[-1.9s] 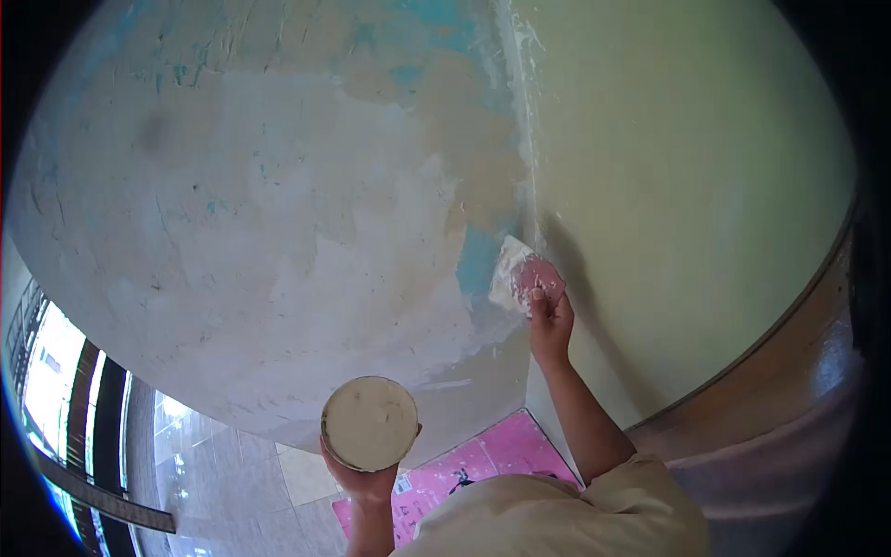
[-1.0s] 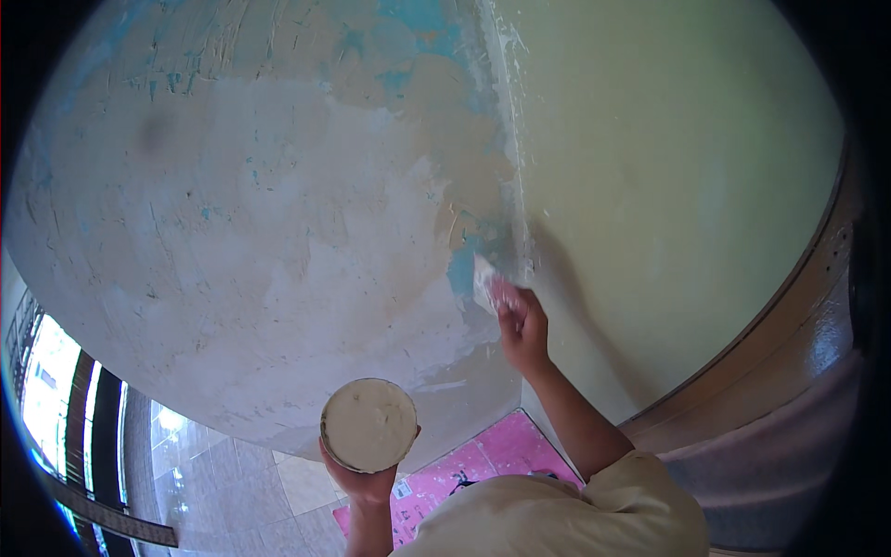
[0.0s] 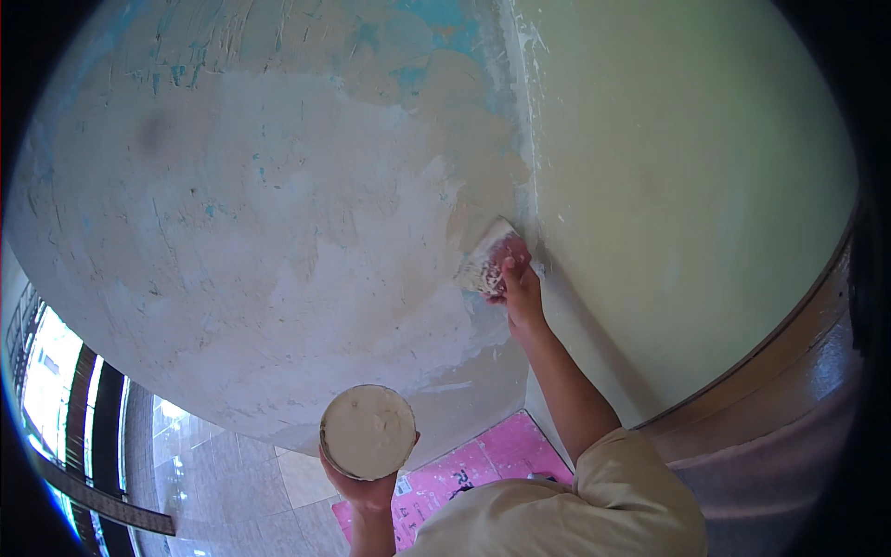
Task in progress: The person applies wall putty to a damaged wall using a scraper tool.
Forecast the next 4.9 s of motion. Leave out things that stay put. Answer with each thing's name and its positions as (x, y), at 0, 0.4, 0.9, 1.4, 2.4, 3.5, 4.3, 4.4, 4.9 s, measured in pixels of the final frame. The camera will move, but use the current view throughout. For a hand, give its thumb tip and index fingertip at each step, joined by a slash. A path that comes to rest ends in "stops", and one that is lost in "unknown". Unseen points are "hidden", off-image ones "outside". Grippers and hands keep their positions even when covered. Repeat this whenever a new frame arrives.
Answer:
pink putty scraper: (494, 259) (505, 319) (442, 362) (440, 364) (460, 371) (505, 295) (500, 280) (501, 287) (498, 322)
left hand: (319, 440)/(347, 407) (335, 437)/(353, 403) (332, 435)/(361, 394) (327, 446)/(354, 400) (309, 443)/(334, 400) (354, 446)/(349, 407) (342, 450)/(355, 408) (332, 453)/(352, 408) (342, 445)/(360, 405)
right hand: (506, 263)/(501, 255) (526, 322)/(511, 310) (477, 372)/(461, 361) (463, 385)/(454, 372) (478, 377)/(476, 363) (510, 287)/(513, 279) (503, 275)/(507, 271) (516, 278)/(513, 275) (516, 309)/(509, 299)

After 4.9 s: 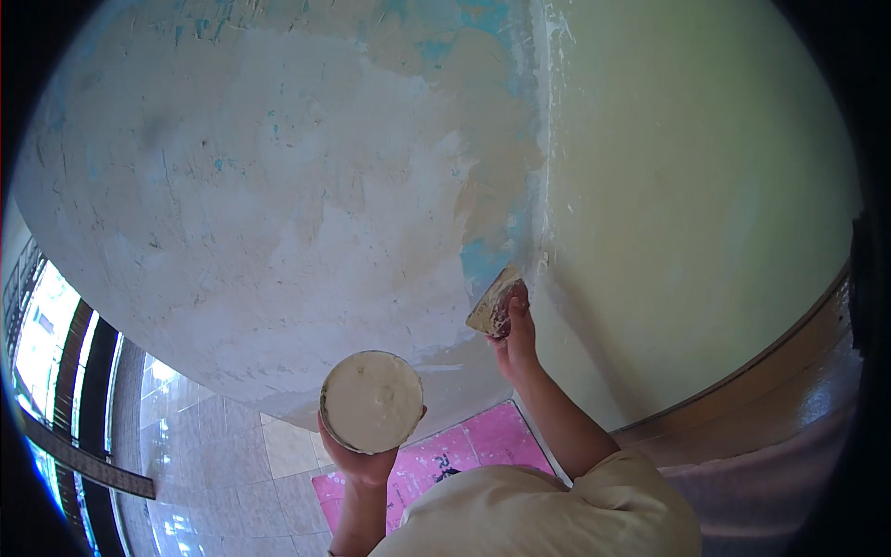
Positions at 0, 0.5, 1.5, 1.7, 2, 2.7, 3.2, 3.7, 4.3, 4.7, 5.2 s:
round tub of putty: (372, 401) (388, 392) (397, 388) (379, 388) (367, 392) (348, 411) (352, 408) (356, 407) (368, 398) (356, 403) (360, 408)
pink putty scraper: (497, 305) (443, 345) (446, 330) (464, 351) (461, 372) (501, 290) (502, 280) (499, 296) (426, 338) (415, 352) (394, 359)
left hand: (329, 414)/(351, 374) (355, 403)/(371, 362) (345, 399)/(375, 359) (327, 399)/(357, 357) (314, 402)/(345, 360) (317, 420)/(330, 387) (304, 412)/(332, 379) (323, 420)/(340, 380) (312, 405)/(350, 367) (307, 410)/(339, 373) (306, 420)/(337, 383)
right hand: (516, 294)/(510, 283) (463, 344)/(468, 331) (466, 335)/(465, 321) (472, 354)/(476, 346) (472, 362)/(467, 353) (522, 283)/(516, 281) (525, 275)/(519, 273) (530, 286)/(518, 283) (457, 347)/(454, 337) (434, 374)/(432, 365) (420, 377)/(412, 368)

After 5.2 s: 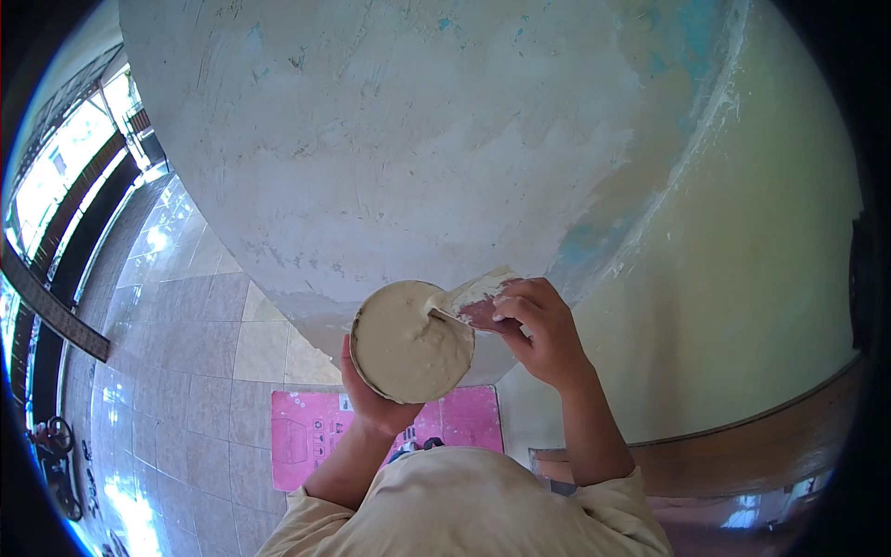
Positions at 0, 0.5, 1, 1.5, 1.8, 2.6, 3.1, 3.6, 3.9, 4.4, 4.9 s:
round tub of putty: (412, 341) (411, 348) (418, 353) (415, 359) (411, 362) (415, 361) (418, 361) (408, 363) (416, 364) (422, 365) (426, 368)
pink putty scraper: (480, 302) (487, 302) (498, 298) (561, 265) (573, 277) (562, 260) (549, 278) (559, 284) (575, 278) (543, 290) (544, 287)
left hand: (346, 336)/(397, 306) (346, 341)/(397, 314) (355, 339)/(408, 315) (356, 343)/(406, 322) (355, 347)/(400, 325) unknown
right hand: (495, 330)/(500, 317) (492, 331)/(496, 315) (500, 308)/(509, 290) (572, 268)/(579, 264) (584, 277)/(587, 277) (573, 263)/(577, 264) (559, 279)/(563, 277) (573, 287)/(578, 280) (583, 280)/(586, 279) (549, 286)/(551, 282) (550, 287)/(555, 281)

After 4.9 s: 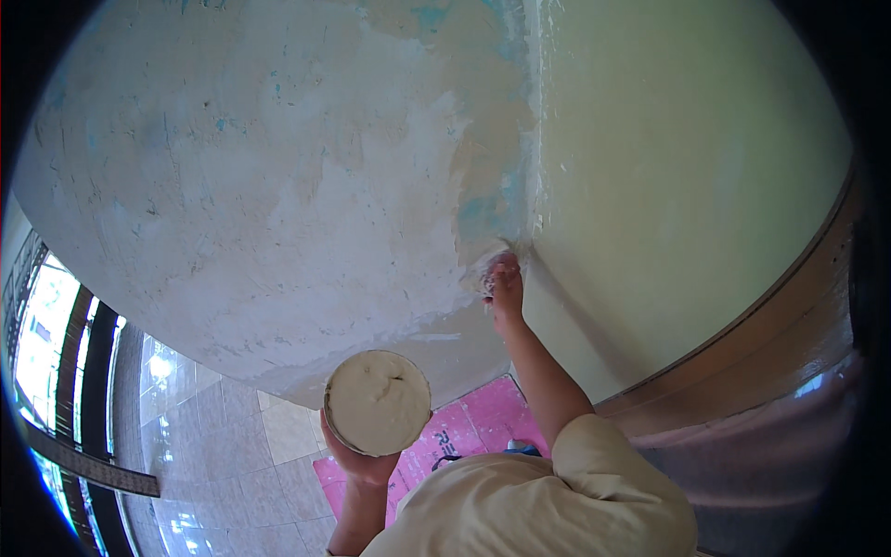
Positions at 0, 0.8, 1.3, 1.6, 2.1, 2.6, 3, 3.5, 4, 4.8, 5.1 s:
round tub of putty: (377, 402) (378, 409) (389, 398) (391, 396) (391, 393) (386, 393) (384, 384) (362, 365) (352, 370) stops
pink putty scraper: (491, 270) (505, 299) (501, 254) (490, 316) (490, 270) (497, 265) (504, 296) (430, 304) (405, 300) (359, 378) (362, 364)
left hand: (362, 428)/(353, 377) (406, 429)/(350, 383) (338, 416)/(367, 375) (339, 395)/(371, 367) (339, 401)/(369, 367) (345, 401)/(358, 370) (327, 386)/(363, 351) (301, 379)/(337, 333) (299, 381)/(332, 334) (303, 393)/(327, 344) (300, 399)/(325, 350)
right hand: (494, 268)/(501, 259) (520, 293)/(523, 288) (485, 285)/(491, 259) (493, 330)/(494, 309) (495, 276)/(499, 266) (503, 273)/(508, 263) (520, 291)/(516, 282) (469, 307)/(452, 296) (436, 320)/(423, 313) (399, 367)/(369, 367) (409, 337)/(379, 335)

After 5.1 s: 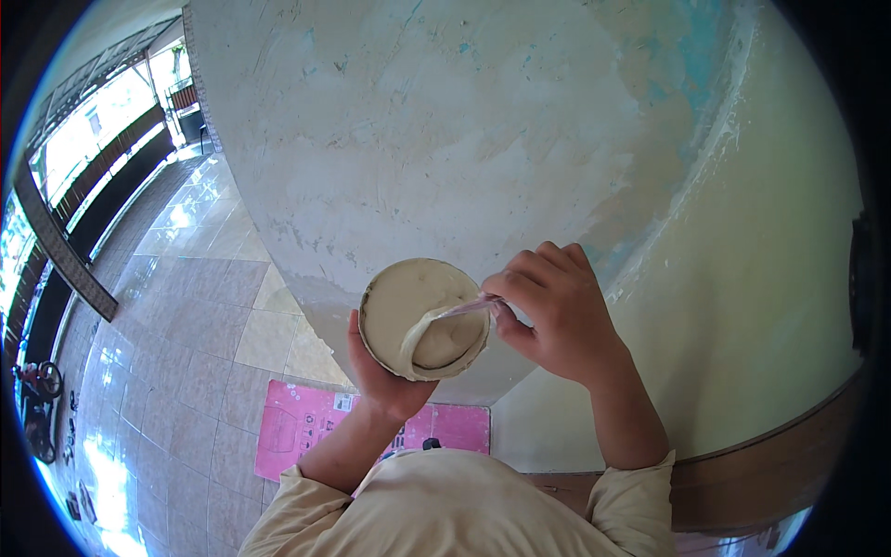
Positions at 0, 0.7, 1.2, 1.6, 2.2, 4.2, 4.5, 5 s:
round tub of putty: (423, 319) (413, 320) (430, 334) (420, 336) (418, 330) (366, 318) (345, 320) (317, 323)
pink putty scraper: (455, 311) (527, 287) (514, 270) (548, 282) (657, 169) outside outside outside
left hand: (356, 311)/(410, 283) (349, 311)/(406, 284) (364, 315)/(423, 298) (361, 315)/(419, 300) (364, 309)/(414, 294) (309, 307)/(361, 284) unknown
right hand: (504, 313)/(492, 295) (539, 320)/(533, 316) (535, 283)/(541, 269) (565, 287)/(569, 280) (667, 168)/(691, 169) unknown

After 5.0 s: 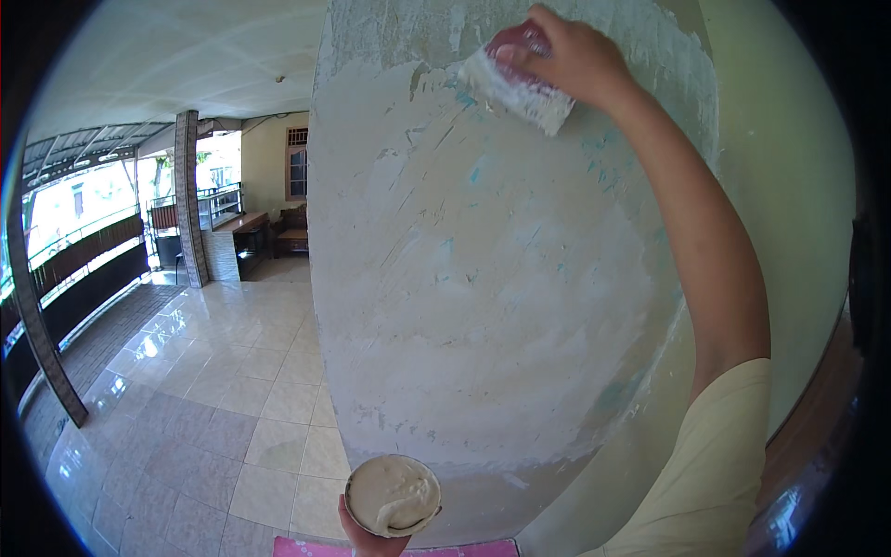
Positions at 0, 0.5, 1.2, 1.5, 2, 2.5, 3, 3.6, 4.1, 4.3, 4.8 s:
round tub of putty: (393, 496) (390, 495) (406, 497) (413, 498) (402, 501) (390, 503) (379, 506) (331, 502) (332, 497) (339, 496) (347, 496)
pink putty scraper: (517, 77) (528, 84) (607, 74) (622, 96) (657, 119) (611, 106) (498, 74) (499, 47) (464, 31) (476, 69) (501, 317)
right hand: (507, 54)/(541, 31) (525, 56)/(555, 30) (605, 54)/(631, 50) (631, 68)/(653, 66) (661, 96)/(675, 96) (617, 83)/(637, 81) (499, 41)/(537, 37) (480, 18)/(524, 15) (481, 61)/(461, 43) (480, 111)/(454, 86) (516, 322)/(528, 312)

